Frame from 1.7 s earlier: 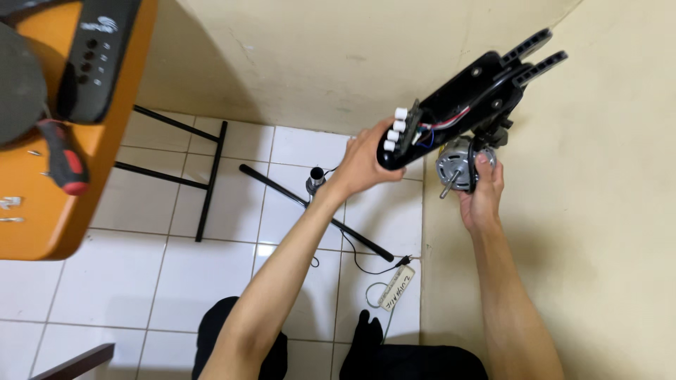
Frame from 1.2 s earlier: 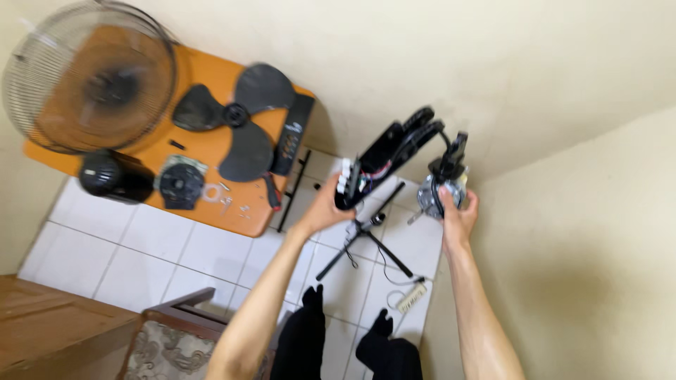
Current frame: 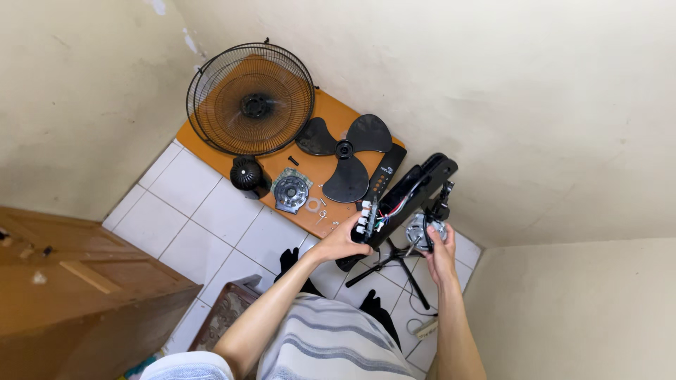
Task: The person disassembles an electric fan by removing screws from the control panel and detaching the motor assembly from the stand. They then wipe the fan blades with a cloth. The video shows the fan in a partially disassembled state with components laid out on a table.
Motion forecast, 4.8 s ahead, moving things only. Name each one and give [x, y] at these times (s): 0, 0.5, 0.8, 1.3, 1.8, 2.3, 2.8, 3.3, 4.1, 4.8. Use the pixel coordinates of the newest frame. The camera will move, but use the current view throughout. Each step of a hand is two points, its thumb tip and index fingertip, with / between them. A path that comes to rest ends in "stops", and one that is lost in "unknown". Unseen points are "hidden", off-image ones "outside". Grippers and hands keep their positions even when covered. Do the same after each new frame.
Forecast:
black fan control column with white buttons: [401, 206] [356, 172] [322, 170] [289, 157] [254, 132] [225, 115] [233, 117] [235, 116] [229, 110] [221, 99]
silver fan motor: [426, 230] [415, 202] [393, 187] [367, 166] [335, 135] [281, 105] [274, 102] [277, 107] [277, 108] [268, 95]
left hand: [369, 251]/[373, 217] [309, 210]/[322, 178] [284, 209]/[292, 179] [266, 193]/[264, 173] [227, 152]/[224, 137] [205, 119]/[197, 107] [219, 118]/[210, 113] [226, 118]/[211, 111] [220, 118]/[202, 108] [226, 152]/[214, 155]
right hand: [431, 228]/[442, 220] [394, 199]/[425, 195] [366, 186]/[398, 178] [339, 169]/[369, 157] [306, 134]/[335, 119] [252, 96]/[279, 87] [246, 91]/[272, 82] [250, 96]/[276, 90] [258, 107]/[282, 95] [237, 157]/[249, 152]

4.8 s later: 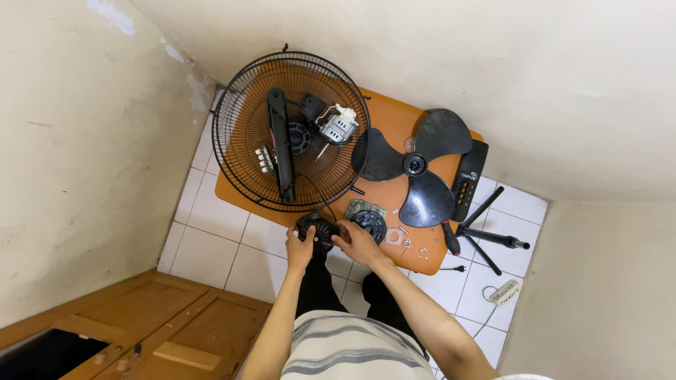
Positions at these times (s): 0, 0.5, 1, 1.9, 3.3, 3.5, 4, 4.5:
round black motor cover plate: [369, 226] [369, 226] [369, 226] [369, 226] [369, 226] [369, 226] [357, 233] [360, 248]
left hand: [313, 227]/[292, 225] [309, 228]/[285, 226] [377, 234]/[361, 211] [392, 220]/[380, 199] [379, 274]/[372, 255] [378, 265]/[369, 244] [364, 250]/[354, 231] [358, 256]/[351, 241]
right hand: [335, 240]/[341, 223] [338, 244]/[344, 222] [421, 232]/[436, 217] [430, 212]/[444, 198] [392, 277]/[410, 261] [388, 275]/[406, 259] [374, 259]/[383, 245] [359, 245]/[366, 232]

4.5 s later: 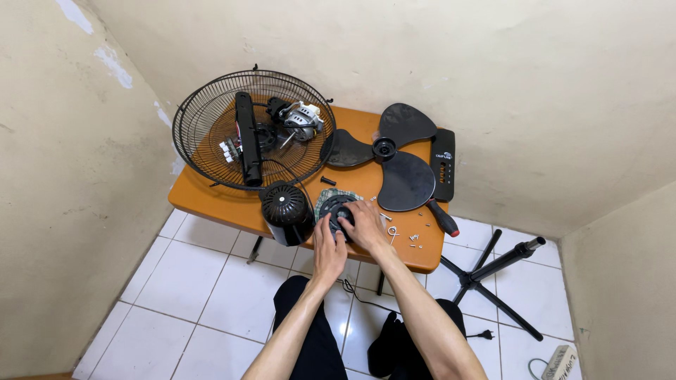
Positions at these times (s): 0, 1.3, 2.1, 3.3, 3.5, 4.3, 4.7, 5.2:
black three-blade fan propeller: [383, 148] [383, 148] [377, 149] [418, 132] [460, 137] [480, 167] [495, 177] [496, 184]
green checkered cloth: [334, 198] [337, 160] [423, 192] [531, 169] [521, 162] [534, 218] [590, 189] [572, 196]
left hand: [340, 232]/[328, 214] [335, 176]/[331, 163] [383, 168]/[375, 144] [438, 139]/[427, 101] [483, 154]/[470, 112] [525, 185]/[504, 150] [538, 187]/[522, 155] [539, 188]/[522, 158]
right hand: [340, 221]/[346, 204] [345, 216]/[355, 197] [434, 188]/[427, 179] [510, 175]/[546, 151] [473, 172]/[510, 141] [518, 247]/[535, 207] [559, 200]/[605, 167] [534, 204]/[590, 169]

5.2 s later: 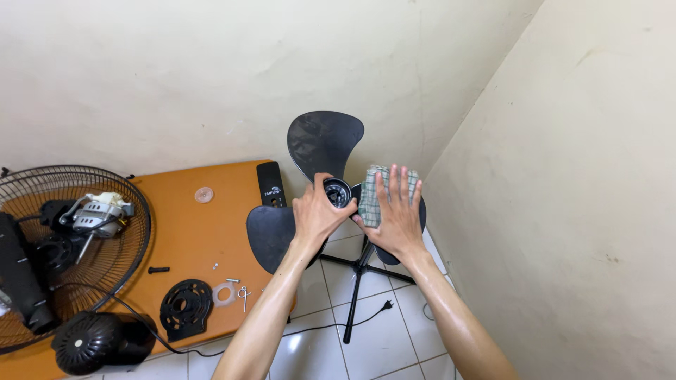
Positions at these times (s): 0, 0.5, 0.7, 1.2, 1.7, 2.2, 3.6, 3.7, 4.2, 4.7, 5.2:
black three-blade fan propeller: [335, 193] [333, 222] [353, 231] [349, 245] [351, 258] [313, 242] [349, 292] [347, 285] [337, 264] [361, 286] [341, 263]
green checkered cloth: [386, 194] [390, 255] [426, 237] [404, 256] [418, 250] [403, 269] [455, 253] [410, 279] [390, 301] [405, 277] [381, 298]
left hand: [352, 201]/[328, 176] [354, 229]/[325, 207] [375, 244]/[347, 216] [371, 255]/[339, 225] [375, 273]/[345, 241] [339, 251]/[303, 226] [363, 301]/[351, 272] [366, 299]/[348, 266] [363, 276]/[328, 245] [353, 279]/[350, 264] [323, 258]/[321, 247]
right hand: [354, 219]/[379, 173] [392, 291]/[378, 252] [412, 258]/[430, 219] [397, 283]/[391, 248] [390, 270]/[414, 234] [390, 291]/[399, 259] [443, 270]/[442, 246] [412, 300]/[419, 261] [390, 323]/[379, 298] [398, 303]/[392, 269] [385, 321]/[374, 296]

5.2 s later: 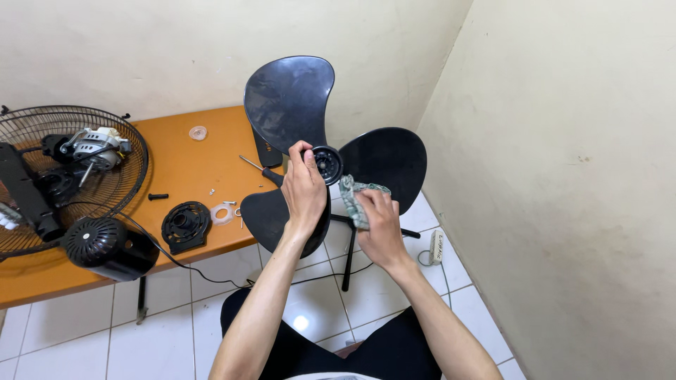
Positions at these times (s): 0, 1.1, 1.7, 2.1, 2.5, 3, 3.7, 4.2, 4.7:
black three-blade fan propeller: [325, 165] [341, 191] [311, 178] [324, 187] [332, 186] [339, 193] [328, 198] [310, 194] [317, 194]
green checkered cloth: [362, 201] [399, 155] [434, 174] [392, 177] [391, 174] [397, 160] [375, 165] [399, 157] [411, 162]
left hand: [308, 153]/[307, 150] [354, 207]/[338, 167] [323, 193]/[303, 157] [340, 200]/[320, 164] [347, 201]/[326, 164] [354, 206]/[332, 169] [346, 212]/[320, 173] [332, 201]/[300, 169] [330, 209]/[312, 171]
right hand: [367, 222]/[356, 197] [390, 170]/[404, 132] [436, 170]/[429, 163] [370, 199]/[380, 174] [360, 198]/[380, 161] [373, 164]/[421, 134] [352, 178]/[383, 146] [389, 165]/[422, 136] [403, 164]/[432, 141]

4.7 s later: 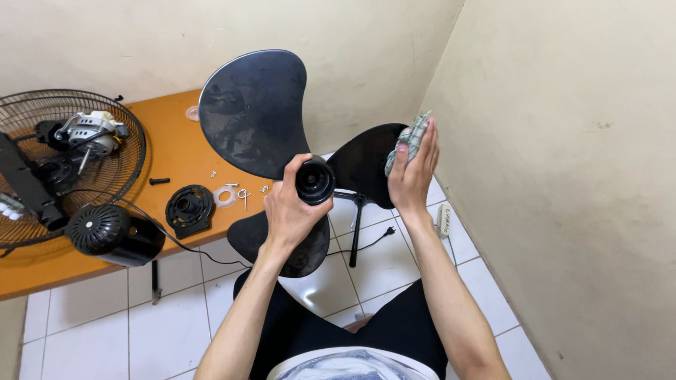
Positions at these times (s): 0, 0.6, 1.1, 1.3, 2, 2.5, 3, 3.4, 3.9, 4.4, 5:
black three-blade fan propeller: [314, 180] [306, 181] [298, 182] [299, 180] [304, 185] [315, 180] [333, 177] [327, 153] [328, 162] [345, 181] [354, 192]
green checkered cloth: [410, 142] [398, 149] [388, 149] [388, 148] [392, 152] [381, 156] [401, 167] [417, 185] [401, 214] [447, 165] [390, 143]
left hand: [328, 195]/[307, 156] [323, 195]/[297, 154] [317, 197]/[290, 156] [316, 197]/[290, 157] [320, 196]/[295, 156] [333, 194]/[308, 156] [351, 192]/[329, 151] [339, 174]/[307, 143] [328, 170]/[342, 178] [351, 186]/[349, 187] [357, 199]/[354, 189]
right hand: [402, 145]/[431, 120] [388, 158]/[413, 127] [380, 158]/[401, 126] [381, 159]/[403, 127] [383, 158]/[401, 126] [361, 170]/[379, 126] [391, 178]/[405, 140] [409, 177]/[410, 180] [398, 210]/[396, 209] [443, 167]/[448, 156] [387, 158]/[391, 136]

